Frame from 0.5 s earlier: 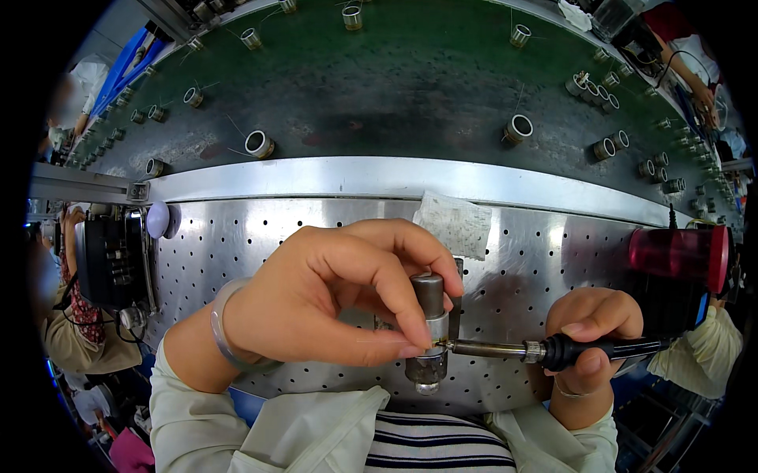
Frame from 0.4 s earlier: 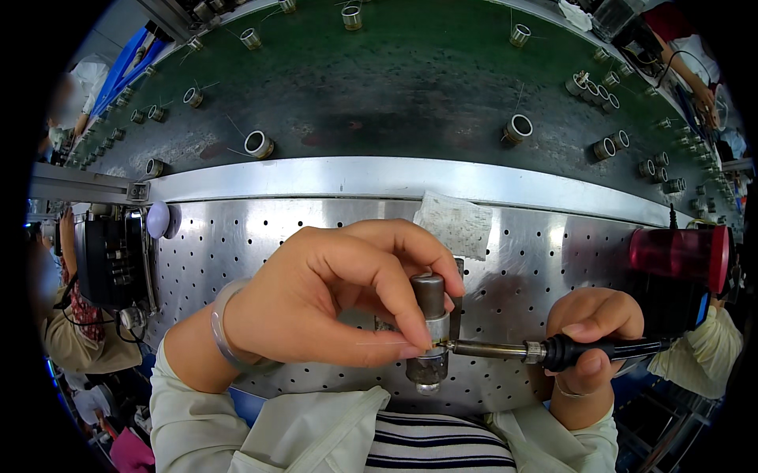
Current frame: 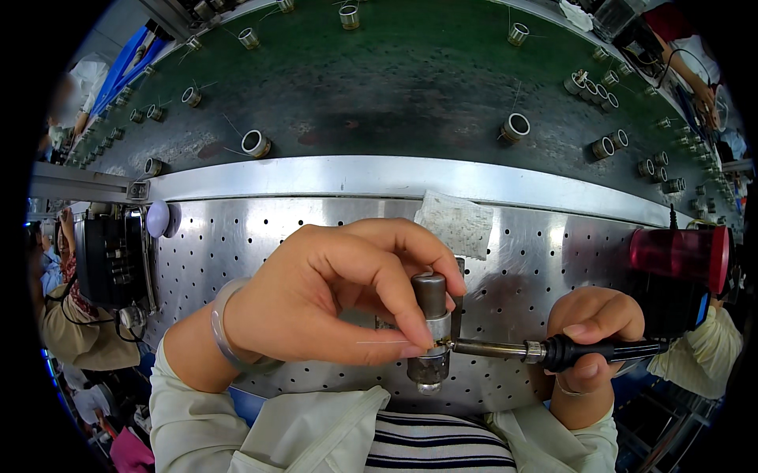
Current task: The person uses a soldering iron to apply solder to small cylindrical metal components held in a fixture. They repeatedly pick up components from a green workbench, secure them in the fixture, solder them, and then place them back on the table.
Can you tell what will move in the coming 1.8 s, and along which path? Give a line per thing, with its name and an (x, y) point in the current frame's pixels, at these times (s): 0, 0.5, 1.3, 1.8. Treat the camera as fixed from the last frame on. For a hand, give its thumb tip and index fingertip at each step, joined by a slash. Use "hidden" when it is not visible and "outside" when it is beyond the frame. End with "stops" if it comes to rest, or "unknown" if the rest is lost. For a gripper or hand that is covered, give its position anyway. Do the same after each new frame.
black-handled soldering iron: (554, 351) (559, 353) (576, 344) (581, 343)
cylindrical metal component with thin wire: (435, 332) (439, 333) (451, 331) (457, 331)
left hand: (414, 358)/(419, 340) (428, 329)/(467, 237) (433, 336)/(467, 228) (434, 333)/(474, 226)
right hand: (564, 372)/(580, 330) (562, 372)/(581, 330) (601, 356)/(600, 319) (605, 358)/(604, 317)

